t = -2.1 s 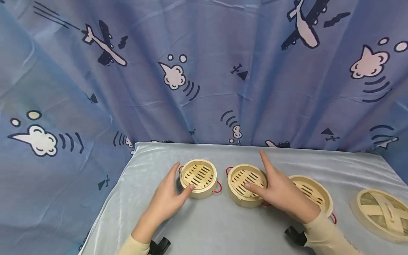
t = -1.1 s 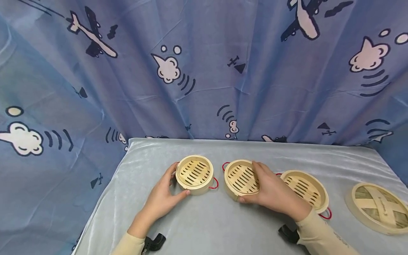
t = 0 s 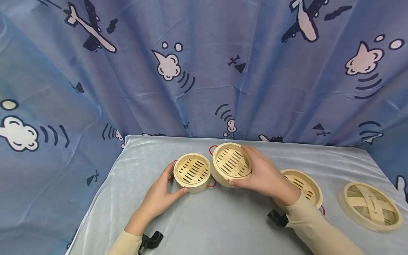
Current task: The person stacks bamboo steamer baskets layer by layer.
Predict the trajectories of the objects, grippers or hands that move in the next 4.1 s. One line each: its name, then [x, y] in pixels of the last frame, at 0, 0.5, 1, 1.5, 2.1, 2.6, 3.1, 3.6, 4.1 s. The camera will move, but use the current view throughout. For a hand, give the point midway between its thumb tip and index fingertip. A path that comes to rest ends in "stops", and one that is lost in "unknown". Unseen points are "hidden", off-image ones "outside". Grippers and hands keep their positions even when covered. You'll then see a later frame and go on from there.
bamboo steamer basket with red handles: [231, 164] [217, 164] [209, 164] [201, 164] [193, 164] stops
right hand: [239, 163] [226, 162] [217, 162] [210, 162] [203, 161] [200, 162] [201, 162] [209, 156] [222, 157]

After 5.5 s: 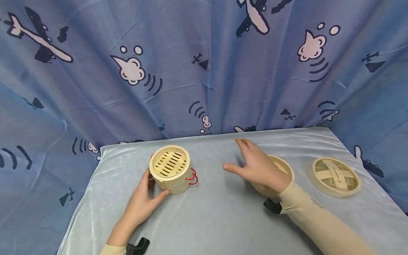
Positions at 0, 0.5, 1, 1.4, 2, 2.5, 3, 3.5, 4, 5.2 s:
bamboo steamer basket with red handles: [273, 175] [273, 175] [273, 175] [271, 175] [271, 174] [271, 174] [270, 173] [264, 170] [248, 164] [212, 156]
right hand: [237, 151] [246, 153] [256, 159] [264, 163] [272, 166] [277, 168] [276, 167] [272, 163] [257, 157] [217, 150]

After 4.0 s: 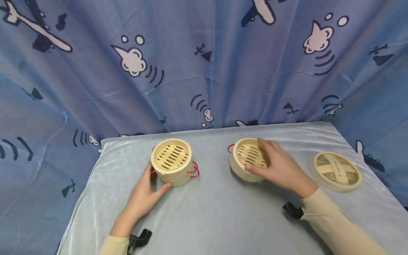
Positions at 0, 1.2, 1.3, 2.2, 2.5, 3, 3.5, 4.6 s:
bamboo steamer basket with red handles: [251, 159] [214, 150] [211, 150] [193, 150] [187, 149] [179, 149] [169, 149] [168, 148]
right hand: [259, 151] [220, 144] [218, 143] [199, 142] [194, 142] [185, 143] [175, 143] [173, 142]

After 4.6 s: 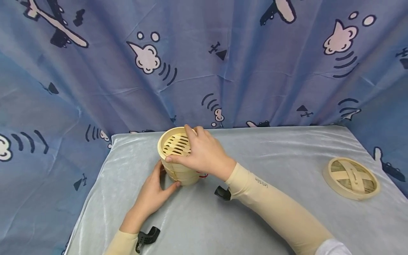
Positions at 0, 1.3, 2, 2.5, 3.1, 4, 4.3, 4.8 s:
right hand: [184, 141] [210, 134] [232, 135] [249, 135] [272, 141] [294, 147] [303, 148] [327, 153]

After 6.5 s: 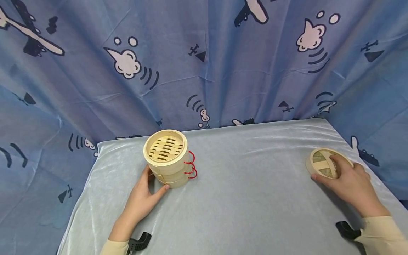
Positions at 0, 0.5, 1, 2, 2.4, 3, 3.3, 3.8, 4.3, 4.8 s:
woven bamboo steamer lid: [330, 167] [327, 166] [311, 161] [288, 154] [282, 153] [270, 151] [267, 150] [258, 148] [248, 146] [241, 143]
right hand: [329, 164] [327, 162] [311, 159] [288, 155] [282, 154] [272, 152] [268, 151] [260, 150] [251, 147] [244, 146]

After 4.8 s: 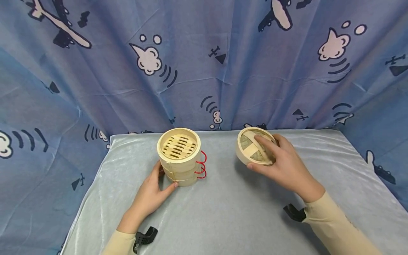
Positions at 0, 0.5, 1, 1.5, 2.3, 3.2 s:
woven bamboo steamer lid: [257, 147] [245, 143] [232, 140] [219, 141] [206, 142] [192, 139]
right hand: [258, 150] [247, 147] [235, 145] [223, 147] [208, 148] [195, 143]

